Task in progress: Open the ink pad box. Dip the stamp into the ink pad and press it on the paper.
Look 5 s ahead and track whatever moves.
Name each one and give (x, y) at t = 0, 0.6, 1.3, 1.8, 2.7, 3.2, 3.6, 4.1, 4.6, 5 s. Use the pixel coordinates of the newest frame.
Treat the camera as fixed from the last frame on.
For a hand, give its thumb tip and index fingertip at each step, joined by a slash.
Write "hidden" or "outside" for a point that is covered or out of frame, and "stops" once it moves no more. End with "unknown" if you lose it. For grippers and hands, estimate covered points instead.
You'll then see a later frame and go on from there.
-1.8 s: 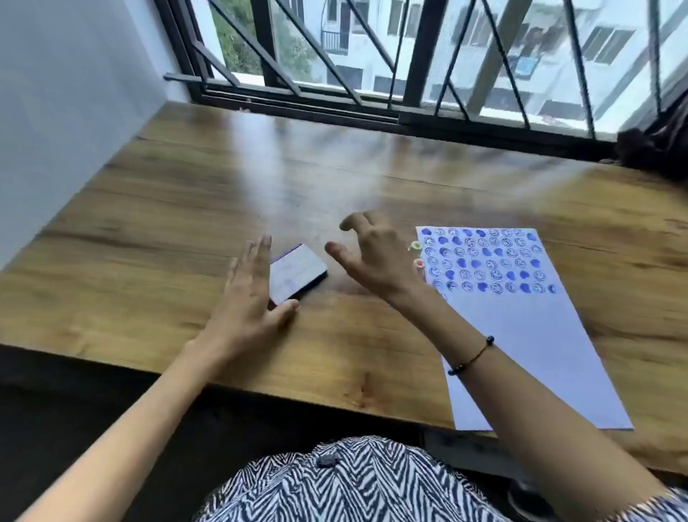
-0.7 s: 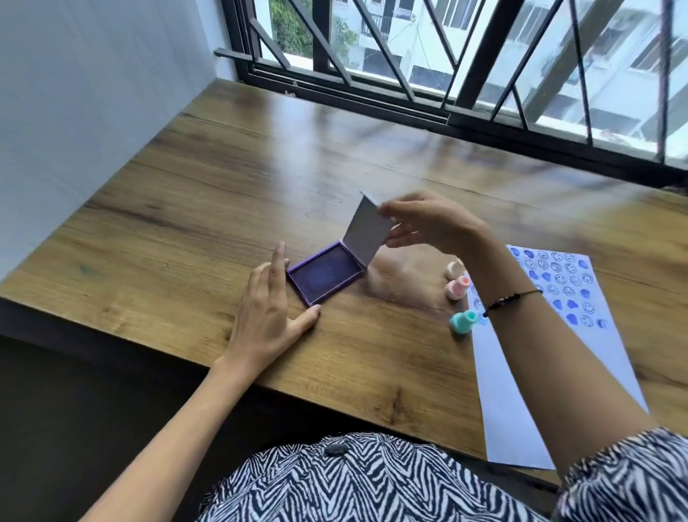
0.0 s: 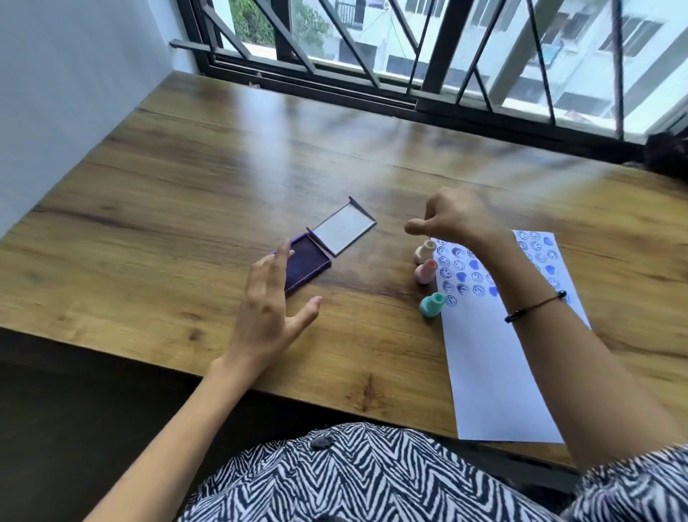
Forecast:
cream white stamp: (425, 252) (340, 253) (258, 265) (272, 271) (281, 267) (285, 265) (300, 259) (489, 299) (472, 300) (468, 299)
white stamp cap: hidden (333, 253) (253, 267) (248, 279) (259, 282) (261, 284) (272, 286) (480, 366) (473, 357) (473, 355)
left hand: (320, 295)/(284, 240) (341, 269)/(334, 246) (259, 274)/(258, 263) (257, 283)/(253, 275) (263, 287)/(262, 280) (264, 290)/(263, 281) (279, 294)/(277, 283) (473, 369)/(470, 350) (470, 355)/(466, 338) (469, 357)/(463, 340)
right hand: (405, 225)/(433, 227) (346, 251)/(343, 244) (268, 264)/(259, 259) (279, 261)/(271, 260) (279, 251)/(273, 256) (295, 255)/(286, 258) (306, 247)/(294, 250) (481, 299)/(482, 291) (474, 296)/(471, 288) (483, 294)/(471, 288)

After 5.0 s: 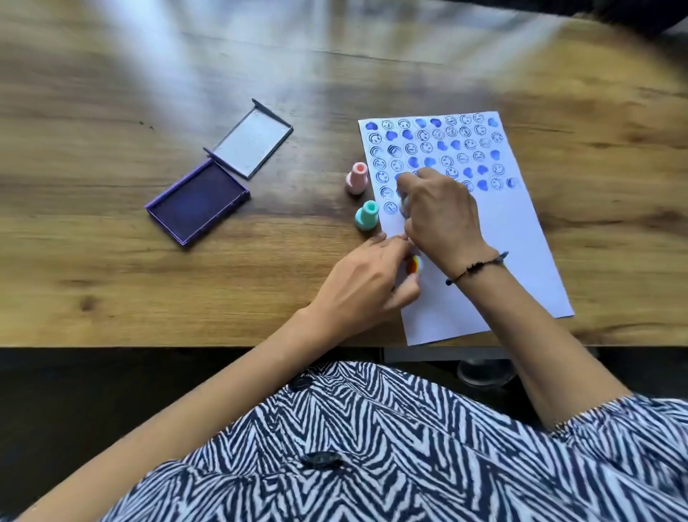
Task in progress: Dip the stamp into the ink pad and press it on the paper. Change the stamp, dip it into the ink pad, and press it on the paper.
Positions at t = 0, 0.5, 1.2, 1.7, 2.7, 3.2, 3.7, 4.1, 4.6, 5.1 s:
cream white stamp: (405, 203) (404, 205) (457, 196) (417, 227) (362, 167) (340, 143) stops
pink stamp: (357, 179) (357, 179) (357, 179) (357, 179) (357, 179) (338, 178) (260, 187) (200, 184) hidden hidden
white stamp cap: (415, 264) (416, 264) (415, 260) (398, 234) hidden hidden hidden hidden hidden hidden
pink stamp cap: hidden hidden hidden hidden hidden hidden (250, 191) (145, 222) (149, 220) (151, 221)
left hand: (410, 267)/(405, 249) (416, 269)/(408, 252) (416, 266)/(413, 243) (399, 242)/(405, 225) (329, 192)/(319, 167) (313, 197)/(306, 175) (257, 190)/(258, 188) (147, 223)/(150, 219) (155, 221)/(154, 215) (147, 220)/(156, 214)
right hand: (423, 195)/(410, 190) (422, 197)/(410, 195) (452, 199)/(452, 194) (404, 232)/(413, 226) (346, 132)/(338, 117) (341, 171)/(346, 167) (256, 183)/(261, 190) (197, 175)/(187, 182) (187, 195)/(180, 193) (179, 203)/(178, 202)

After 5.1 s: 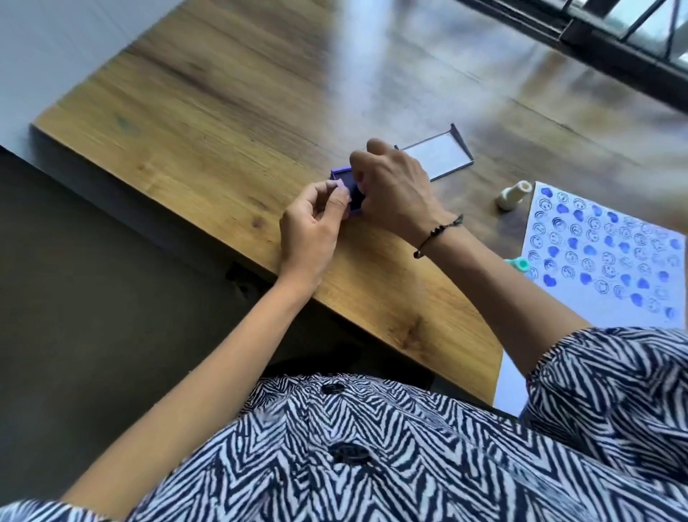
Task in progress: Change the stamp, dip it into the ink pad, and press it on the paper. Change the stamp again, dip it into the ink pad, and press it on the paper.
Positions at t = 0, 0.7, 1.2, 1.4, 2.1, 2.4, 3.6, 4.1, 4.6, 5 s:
pink stamp: hidden (596, 288) (579, 286) (567, 285) (566, 287) (603, 285) (557, 254) (521, 218) stops
teal stamp: (518, 265) (518, 265) (518, 265) (518, 265) (518, 265) (518, 265) (518, 265) (518, 265) (473, 236) (414, 179)
pink stamp cap: (341, 186) (563, 323) (570, 339) (570, 339) (571, 335) (566, 336) (544, 252) hidden hidden hidden
teal stamp cap: hidden hidden hidden hidden hidden hidden hidden hidden (458, 235) (371, 216)
left hand: (341, 185)/(345, 183) (563, 330)/(559, 313) (576, 342)/(566, 324) (572, 342)/(564, 324) (580, 336)/(562, 318) (576, 338)/(563, 320) (550, 256)/(554, 259) (478, 227)/(490, 232) (459, 238)/(463, 229) (369, 208)/(377, 220)
right hand: (361, 182)/(361, 180) (588, 286)/(592, 281) (589, 282)/(586, 275) (580, 280)/(580, 275) (586, 284)/(576, 275) (617, 286)/(603, 275) (549, 249)/(558, 245) (532, 208)/(553, 202) (471, 232)/(472, 234) (414, 184)/(403, 172)

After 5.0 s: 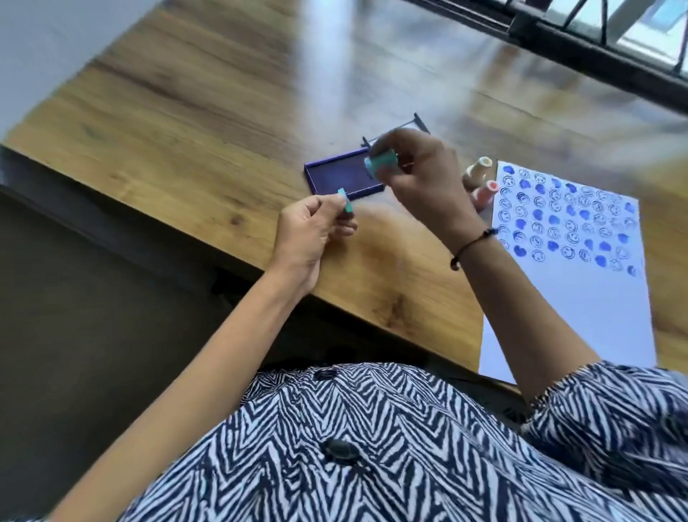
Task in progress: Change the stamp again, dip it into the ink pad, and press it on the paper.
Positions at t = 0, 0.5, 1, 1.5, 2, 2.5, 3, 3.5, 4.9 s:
teal stamp: (382, 162) (337, 174) (338, 171) (587, 249) (565, 260) (551, 255) (553, 256) (600, 281) (537, 295)
teal stamp cap: (345, 201) (335, 203) (345, 203) (537, 272) (537, 296) (536, 296) (535, 297) (532, 274) (517, 286)
left hand: (343, 195)/(351, 205) (334, 200)/(341, 199) (342, 201)/(351, 199) (537, 277)/(532, 261) (534, 299)/(532, 282) (535, 299)/(532, 283) (537, 302)/(533, 284) (531, 279)/(537, 267) (512, 289)/(525, 277)
right hand: (382, 168)/(371, 157) (342, 165)/(336, 165) (349, 163)/(337, 159) (581, 252)/(580, 239) (570, 258)/(568, 248) (574, 253)/(565, 244) (570, 257)/(562, 246) (587, 277)/(597, 271) (525, 289)/(535, 282)

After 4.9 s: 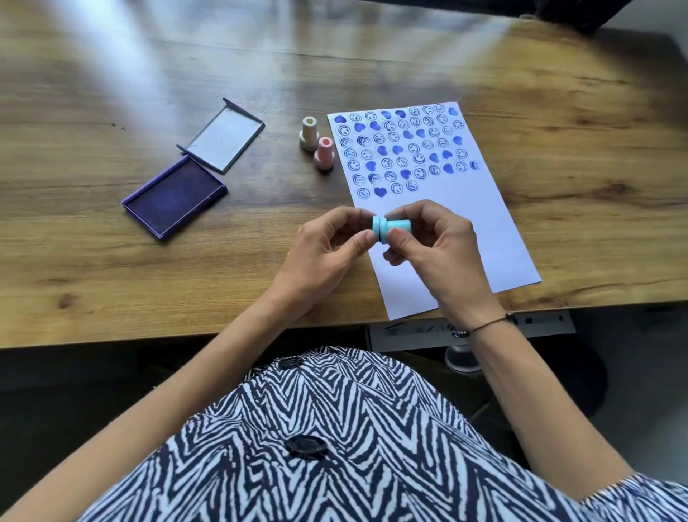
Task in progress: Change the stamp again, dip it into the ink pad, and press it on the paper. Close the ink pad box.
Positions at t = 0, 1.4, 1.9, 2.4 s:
purple ink pad box with white lid: (176, 196) (194, 191) (172, 195) (178, 201)
teal stamp: (394, 228) hidden (314, 184) (314, 184)
left hand: (375, 233)/(381, 216) (215, 120)/(159, 68) (120, 210)/(81, 151) (103, 156)/(104, 136)
right hand: (386, 227)/(387, 218) (223, 107)/(236, 130) (162, 215)/(189, 179) (164, 246)/(181, 196)

